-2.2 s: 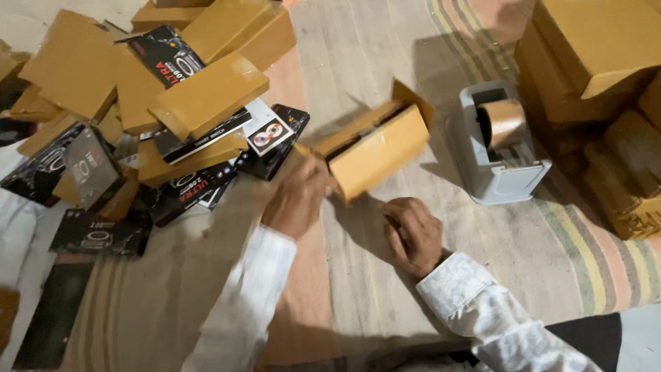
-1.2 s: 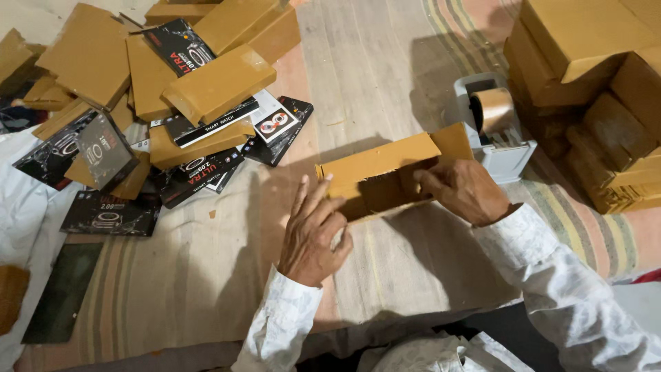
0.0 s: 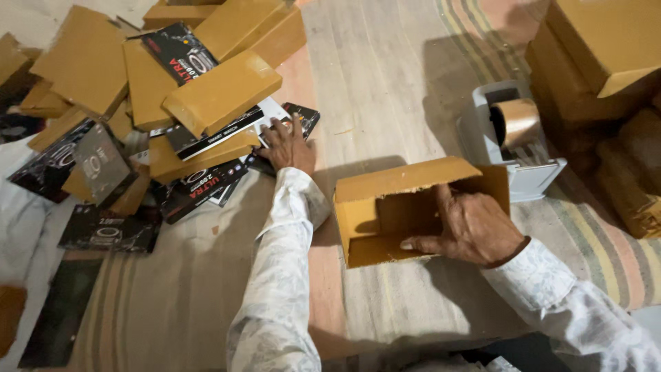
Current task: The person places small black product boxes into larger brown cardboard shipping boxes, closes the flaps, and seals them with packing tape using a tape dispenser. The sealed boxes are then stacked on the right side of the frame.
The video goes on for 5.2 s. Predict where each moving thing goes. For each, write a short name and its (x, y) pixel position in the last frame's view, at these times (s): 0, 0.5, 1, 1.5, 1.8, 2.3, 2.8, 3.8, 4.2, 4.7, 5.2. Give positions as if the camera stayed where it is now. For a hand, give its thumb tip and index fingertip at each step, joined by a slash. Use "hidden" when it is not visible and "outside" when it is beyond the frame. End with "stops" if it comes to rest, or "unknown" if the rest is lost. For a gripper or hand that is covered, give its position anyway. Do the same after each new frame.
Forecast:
brown cardboard box with top flaps: (411, 212) (400, 201) (413, 187) (416, 191) (412, 200) (407, 204) (401, 192) (403, 195) (411, 190) (408, 185) (419, 186)
black Ultra smartwatch box: (268, 120) (269, 130) (340, 236) (381, 234) (392, 208) (414, 213) (403, 203) (434, 204) stops
left hand: (310, 144)/(293, 118) (285, 160)/(268, 133) (280, 223)/(280, 217) (329, 201)/(322, 201) (351, 184)/(346, 182) (374, 181)/(363, 174) (355, 209)/(360, 185) (384, 228)/(368, 202) (390, 210)/(369, 205) (400, 225)/(383, 216) (409, 219)/(371, 136)
right hand: (411, 248)/(438, 178) (410, 234)/(424, 162) (418, 211)/(424, 142) (429, 223)/(419, 124) (422, 222)/(418, 123) (436, 218)/(414, 149) (442, 176)/(438, 149) (436, 200)/(442, 181) (436, 205)/(451, 202) (434, 201)/(417, 158) (434, 223)/(425, 192)

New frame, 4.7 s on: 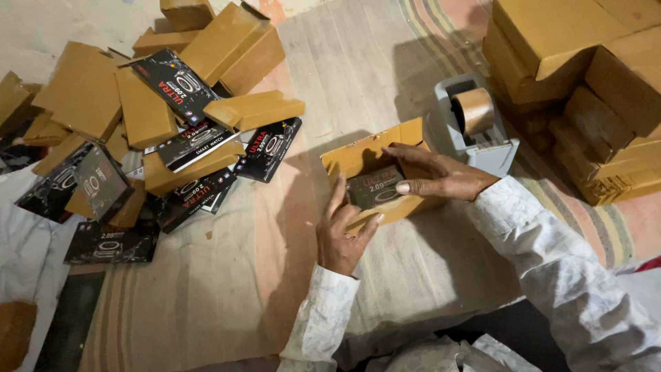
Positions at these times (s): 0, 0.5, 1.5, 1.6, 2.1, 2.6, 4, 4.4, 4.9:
brown cardboard box with top flaps: (380, 178) (390, 177) (392, 184) (395, 181) (389, 181) (390, 210) (392, 175) stops
strip of clear packing tape: hidden hidden hidden hidden hidden hidden hidden (484, 137) (485, 160)
left hand: (377, 215)/(360, 208) (386, 209)/(342, 136) (406, 225)/(373, 150) (414, 239)/(383, 154) (394, 216)/(389, 159) (407, 215)/(399, 183) (460, 170)/(402, 144) stops
right hand: (403, 188)/(388, 153) (406, 210)/(397, 182) (405, 184)/(405, 161) (406, 188)/(404, 161) (408, 221)/(395, 149) (408, 277)/(436, 202) (480, 125)/(500, 107) (495, 145)/(509, 132) (493, 162)/(511, 154)

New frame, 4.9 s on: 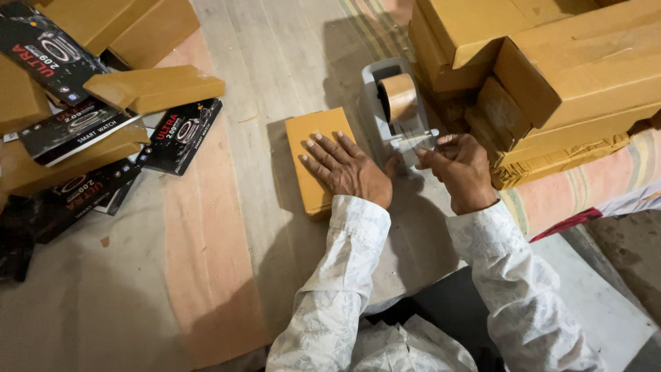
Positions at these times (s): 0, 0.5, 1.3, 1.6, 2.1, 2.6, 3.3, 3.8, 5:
strip of clear packing tape: (415, 148) (416, 151) (415, 163) (411, 164) (427, 205) (320, 158) (325, 150) (325, 153) hidden
left hand: (394, 157)/(335, 132) (395, 156)/(333, 133) (399, 155)/(334, 131) (399, 157)/(334, 132) (395, 156)/(335, 132) (340, 207)/(329, 174) (347, 203)/(332, 179) (337, 216)/(331, 199) (364, 137)/(345, 107)
right hand: (423, 150)/(439, 142) (426, 150)/(441, 140) (423, 163)/(436, 157) (415, 163)/(432, 158) (448, 212)/(456, 184) (330, 150)/(350, 122) (322, 151)/(360, 119) (332, 180)/(374, 134) (334, 221)/(332, 181)

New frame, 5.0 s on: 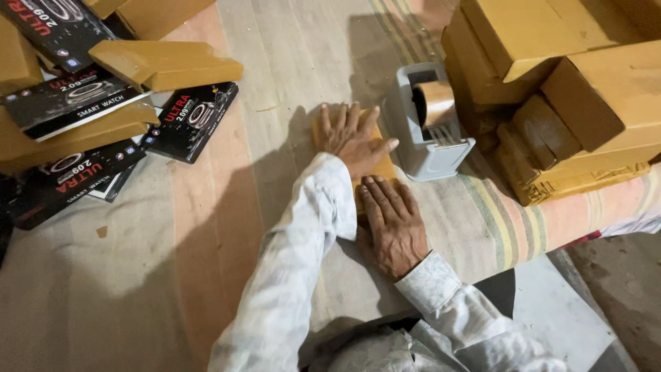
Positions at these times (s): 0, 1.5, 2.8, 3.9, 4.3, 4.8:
brown cardboard box with top flaps: (357, 163) (322, 212) (341, 233) (336, 211) (325, 205) (343, 183)
strip of clear packing tape: hidden hidden (329, 226) (327, 205) (326, 198) (329, 197)
left hand: (392, 143)/(372, 110) (300, 183)/(277, 185) (337, 250)/(301, 204) (265, 216)/(262, 192) (306, 181)/(273, 158) (336, 197)/(283, 145)
right hand: (362, 227)/(366, 186) (314, 188)/(327, 155) (346, 230)/(362, 204) (269, 224)/(279, 178) (336, 177)/(366, 161) (376, 199)/(387, 139)

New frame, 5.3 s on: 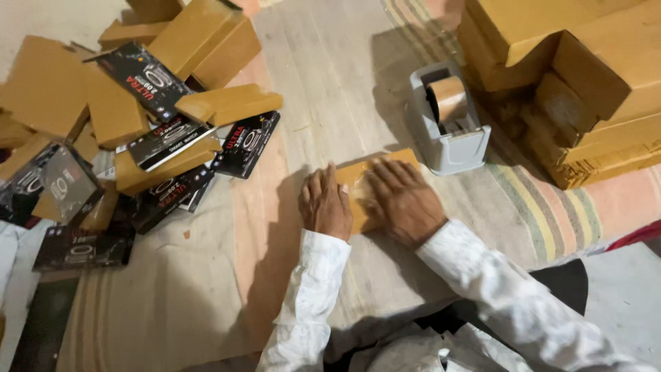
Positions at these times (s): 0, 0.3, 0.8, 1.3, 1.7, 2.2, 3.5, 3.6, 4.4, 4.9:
brown cardboard box with top flaps: (367, 193) (365, 186) (364, 191) (359, 197) (386, 228) outside hidden hidden hidden hidden
slim brown cardboard box with end flap: (229, 104) (229, 104) (229, 104) (229, 104) (229, 104) (229, 104) (229, 104) (229, 104) (228, 85) (313, 203)
strip of clear packing tape: (359, 186) (359, 187) (359, 188) (359, 189) (381, 222) hidden hidden hidden hidden hidden
left hand: (341, 185)/(332, 167) (329, 183)/(318, 163) (332, 183)/(328, 169) (346, 184)/(315, 165) (358, 210)/(341, 195) (418, 216)/(417, 200) (384, 217)/(382, 212) (346, 196)/(347, 191) (250, 119)/(226, 112) (335, 226)/(288, 195)
right hand: (366, 201)/(370, 170) (337, 181)/(345, 153) (339, 166)/(349, 150) (376, 168)/(389, 156) (413, 231)/(435, 198) outside unknown

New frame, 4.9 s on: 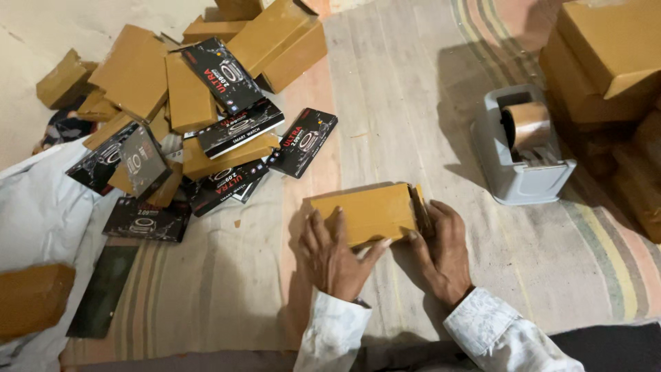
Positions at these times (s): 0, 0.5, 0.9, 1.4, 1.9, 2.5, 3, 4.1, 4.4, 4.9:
slim brown cardboard box with end flap: (366, 214) (389, 190) (389, 185) (384, 191) (360, 225) (362, 217) (355, 226) (343, 238) (340, 243) (343, 245)
black Ultra smartwatch box: (304, 143) (304, 143) (317, 133) (332, 154) (431, 164) (422, 160) (422, 160) (473, 169) (495, 193) (476, 205)
left hand: (386, 241)/(342, 203) (375, 197)/(353, 180) (322, 163)/(281, 147) (327, 181)/(295, 174) (416, 194)/(381, 149) (393, 166)/(385, 171) (369, 174)/(355, 189) (365, 187)/(355, 193) (365, 187)/(354, 197) (377, 190)/(364, 202)
right hand: (418, 233)/(432, 205) (442, 192)/(457, 176) (446, 187)/(458, 170) (446, 190)/(455, 174) (434, 215)/(433, 206) (435, 216)/(421, 205) (436, 192)/(453, 178) (514, 204)/(524, 189) (539, 226)/(554, 213) (535, 222)/(543, 199)

